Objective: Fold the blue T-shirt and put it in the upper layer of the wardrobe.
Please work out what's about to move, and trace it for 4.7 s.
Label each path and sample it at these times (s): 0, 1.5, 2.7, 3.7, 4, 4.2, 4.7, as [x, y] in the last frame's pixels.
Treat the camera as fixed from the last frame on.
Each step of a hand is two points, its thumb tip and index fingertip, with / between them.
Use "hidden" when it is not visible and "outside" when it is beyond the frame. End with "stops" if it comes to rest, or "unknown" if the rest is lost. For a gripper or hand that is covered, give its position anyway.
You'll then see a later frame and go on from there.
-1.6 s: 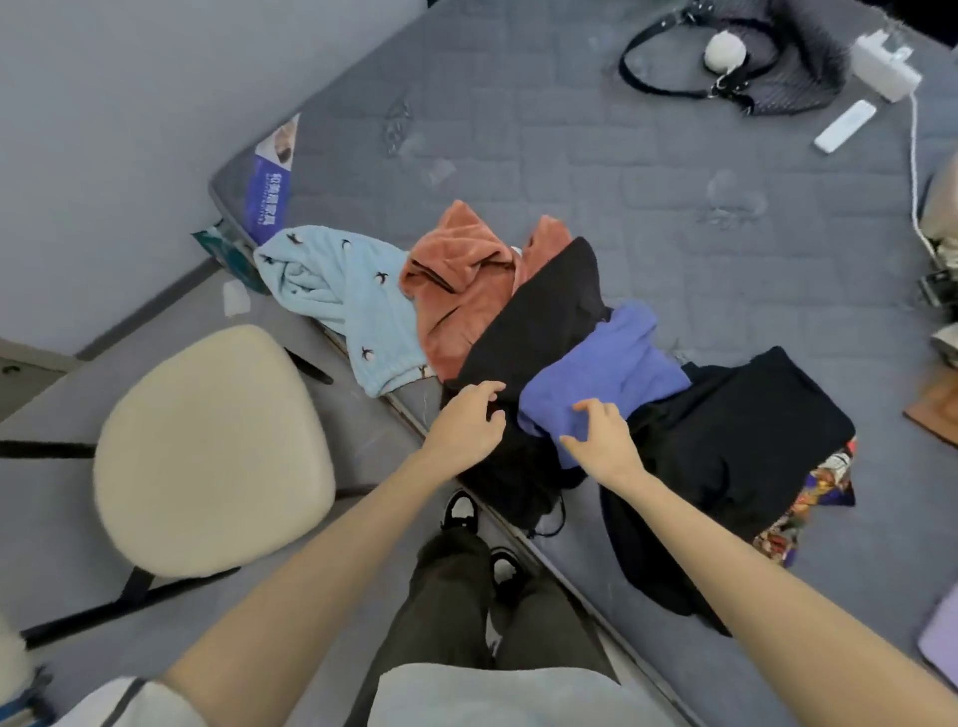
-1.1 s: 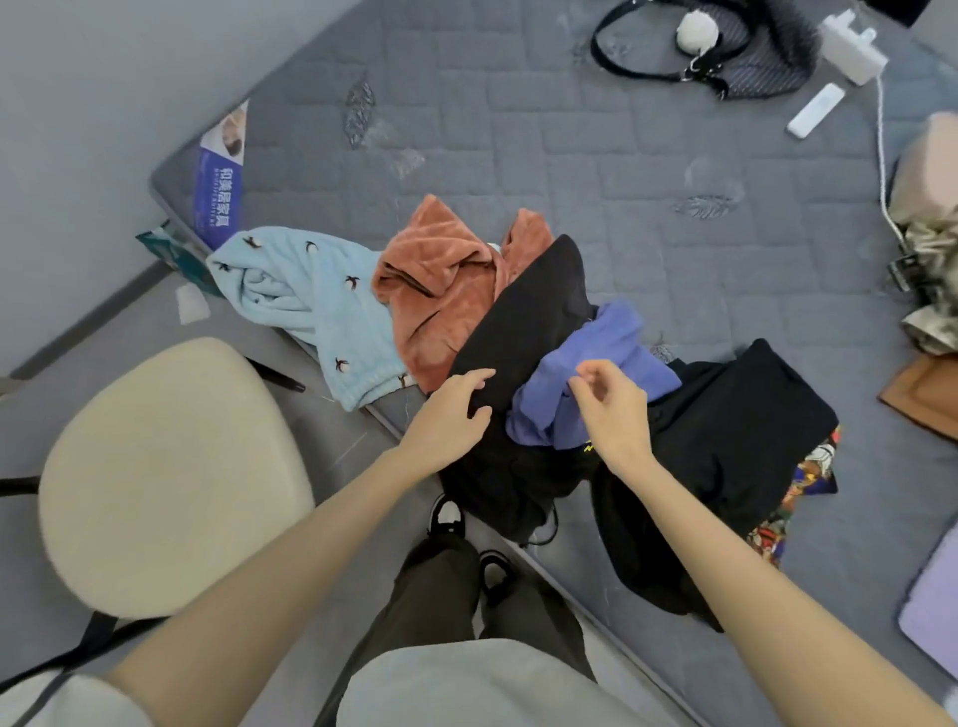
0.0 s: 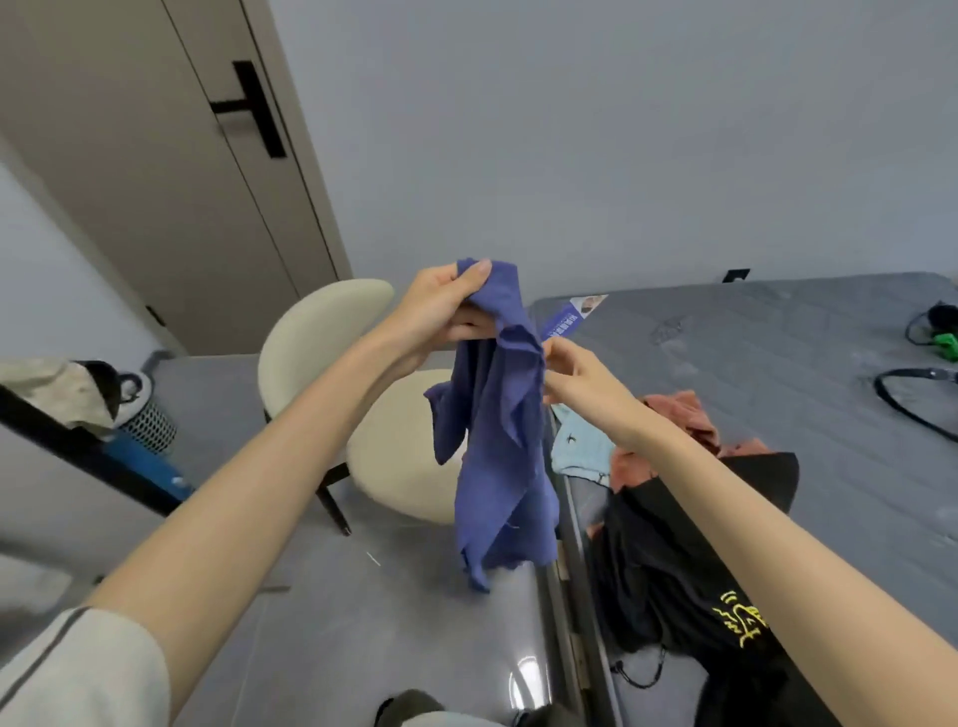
blue T-shirt with leaf print: [497, 427] [410, 385] [441, 383] [437, 429] [437, 429] [437, 435] [436, 439]
left hand: [490, 266]/[500, 287] [322, 289]/[326, 296] [369, 392]/[371, 397] [381, 511]/[375, 507] [380, 446]/[368, 447] [368, 430]/[368, 444] [360, 433]/[359, 432]
right hand: [537, 379]/[525, 372] [487, 294]/[486, 294] [485, 365]/[476, 367] [462, 484]/[466, 470] [430, 435]/[428, 428] [413, 411]/[407, 406] [389, 396]/[374, 393]

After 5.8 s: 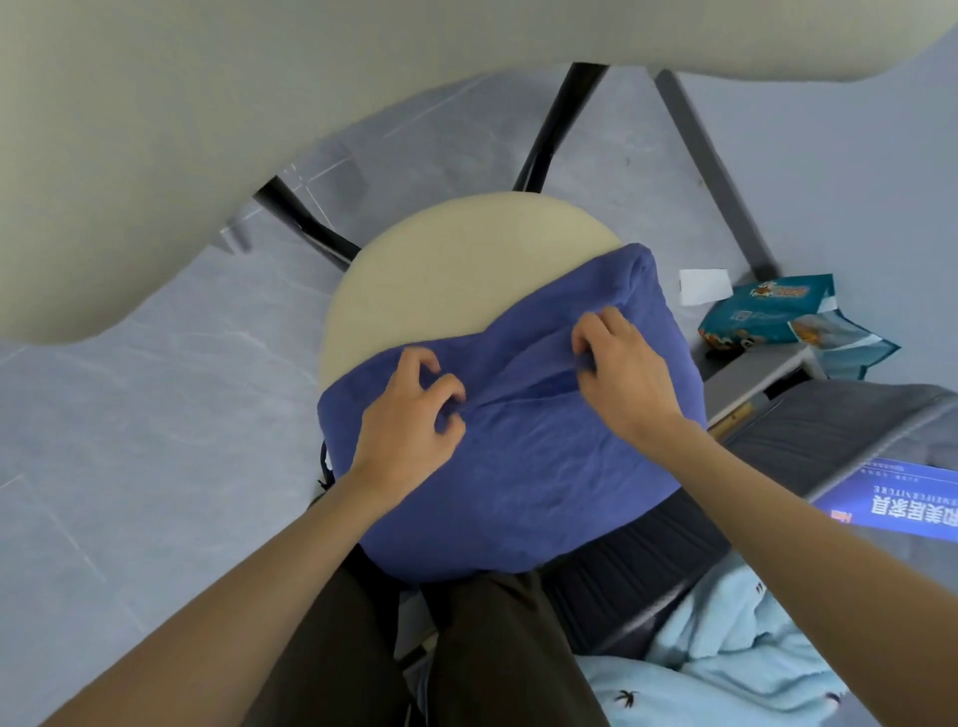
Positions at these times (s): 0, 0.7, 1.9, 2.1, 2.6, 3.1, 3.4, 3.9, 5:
blue T-shirt with leaf print: [516, 427] [513, 426] [505, 385] [481, 377] [502, 385] [526, 403] [525, 406] [536, 428] [506, 399]
left hand: [460, 410]/[456, 404] [434, 340]/[433, 363] [518, 363]/[507, 305] [599, 385]/[620, 349] [640, 401]/[651, 392] [610, 366]/[622, 363] [667, 398]/[707, 371] [735, 481]/[740, 486] [591, 311]/[579, 314]
right hand: [595, 358]/[587, 352] [584, 290]/[599, 296] [688, 374]/[689, 354] [686, 413]/[702, 413] [698, 446]/[733, 435] [706, 453]/[719, 478] [723, 471]/[784, 480] [722, 541]/[795, 566] [542, 451]/[535, 428]

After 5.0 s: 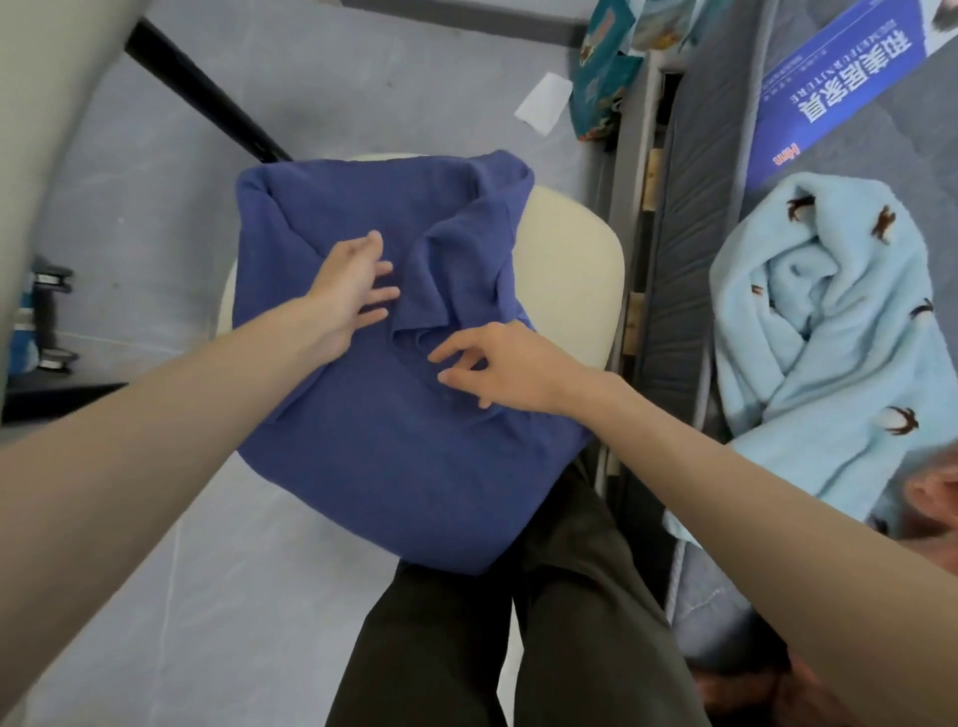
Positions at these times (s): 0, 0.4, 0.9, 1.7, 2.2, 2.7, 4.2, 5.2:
blue T-shirt with leaf print: [412, 360] [405, 356] [397, 339] [404, 358] [401, 369] [393, 368] [421, 349] [421, 427]
left hand: [377, 232]/[386, 242] [437, 275]/[398, 271] [365, 258]/[358, 255] [482, 345]/[474, 339] [358, 376]/[363, 388] [265, 400]/[272, 409] [276, 203]/[220, 193] [238, 448]/[278, 447]
right hand: [444, 373]/[429, 361] [510, 266]/[514, 208] [496, 185]/[481, 130] [604, 361]/[607, 351] [476, 353]/[466, 334] [344, 303]/[363, 292] [483, 166]/[508, 146] [569, 386]/[536, 394]

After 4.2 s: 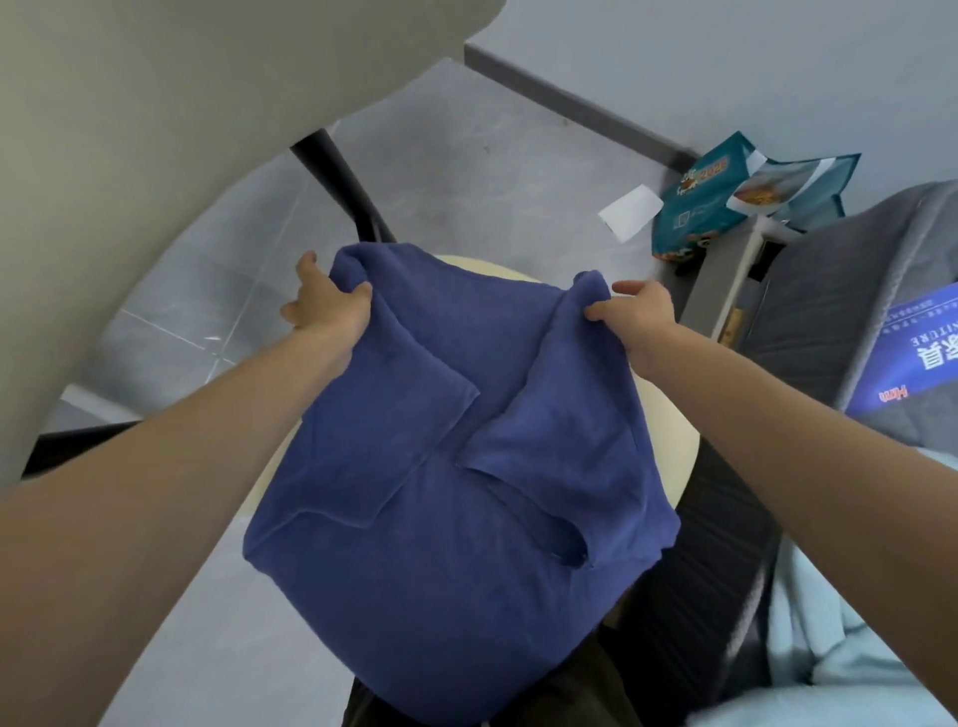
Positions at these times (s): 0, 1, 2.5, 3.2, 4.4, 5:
blue T-shirt with leaf print: [464, 472] [451, 583] [458, 487] [457, 509] [457, 511] [457, 491]
left hand: [362, 280]/[307, 252] [245, 547]/[290, 560] [306, 356]/[314, 338] [322, 455]/[301, 429] [376, 408]/[368, 353] [350, 364]/[368, 352]
right hand: [584, 308]/[610, 289] [619, 583]/[583, 583] [625, 365]/[623, 354] [584, 514]/[594, 506] [590, 476]/[604, 435] [585, 404]/[606, 393]

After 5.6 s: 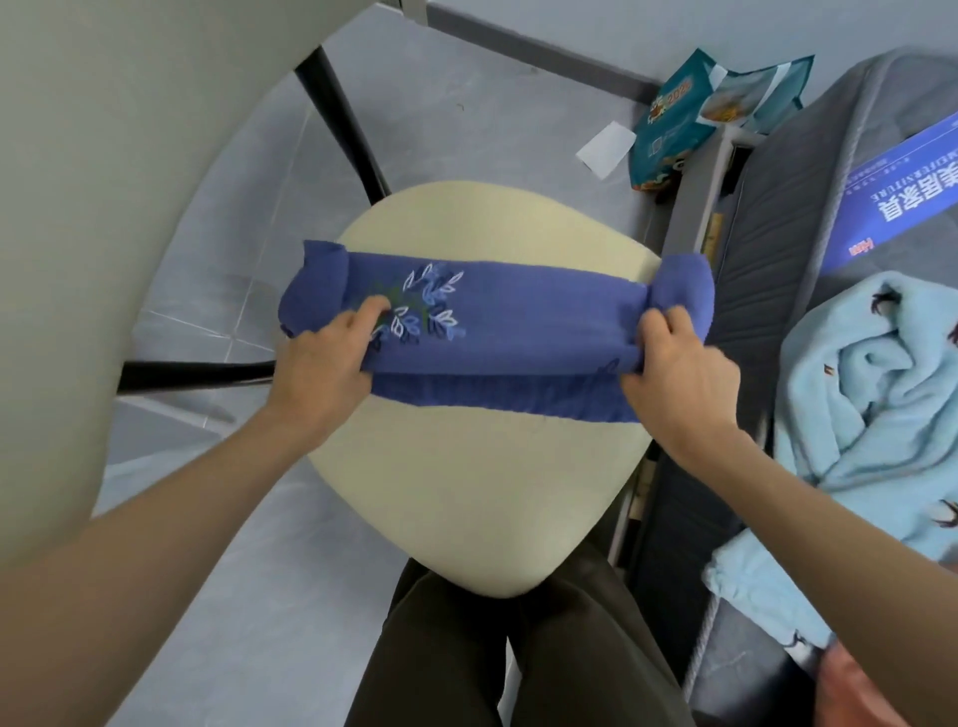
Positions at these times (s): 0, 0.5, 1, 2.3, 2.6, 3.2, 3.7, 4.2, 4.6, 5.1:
blue T-shirt with leaf print: [501, 333] [494, 363] [493, 360] [489, 388] [482, 428] [530, 378] [611, 200] [535, 514] [521, 496] [516, 490]
left hand: [356, 358]/[379, 301] [376, 397]/[366, 332] [489, 338]/[491, 294] [453, 291]/[426, 273] [438, 377]/[431, 288] [392, 237]/[390, 210] [419, 310]/[435, 296] [469, 474]/[472, 455] [493, 488]/[445, 471] [474, 479]/[426, 457]
right hand: [640, 353]/[651, 342] [594, 434]/[609, 434] [551, 417]/[558, 387] [528, 280]/[565, 252] [534, 385]/[520, 267] [660, 253]/[671, 226] [719, 320]/[776, 307] [600, 495]/[606, 475] [554, 471]/[588, 460] [562, 468]/[605, 445]

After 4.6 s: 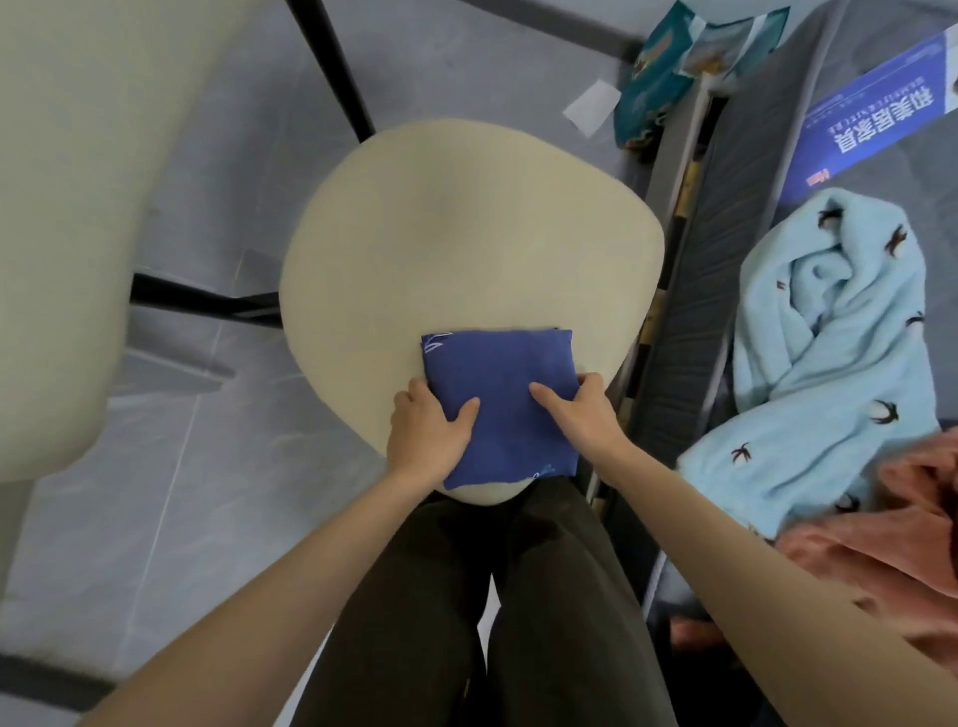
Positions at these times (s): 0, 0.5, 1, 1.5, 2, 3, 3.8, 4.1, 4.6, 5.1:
blue T-shirt with leaf print: [501, 405] [499, 399] [497, 399] [478, 496] outside hidden hidden hidden hidden hidden
left hand: [476, 395]/[432, 385] [458, 388]/[415, 372] [458, 391]/[434, 378] [392, 499]/[341, 464] outside unknown
right hand: [531, 380]/[563, 376] [539, 379]/[579, 361] [523, 369]/[546, 347] [500, 471]/[526, 410] outside unknown

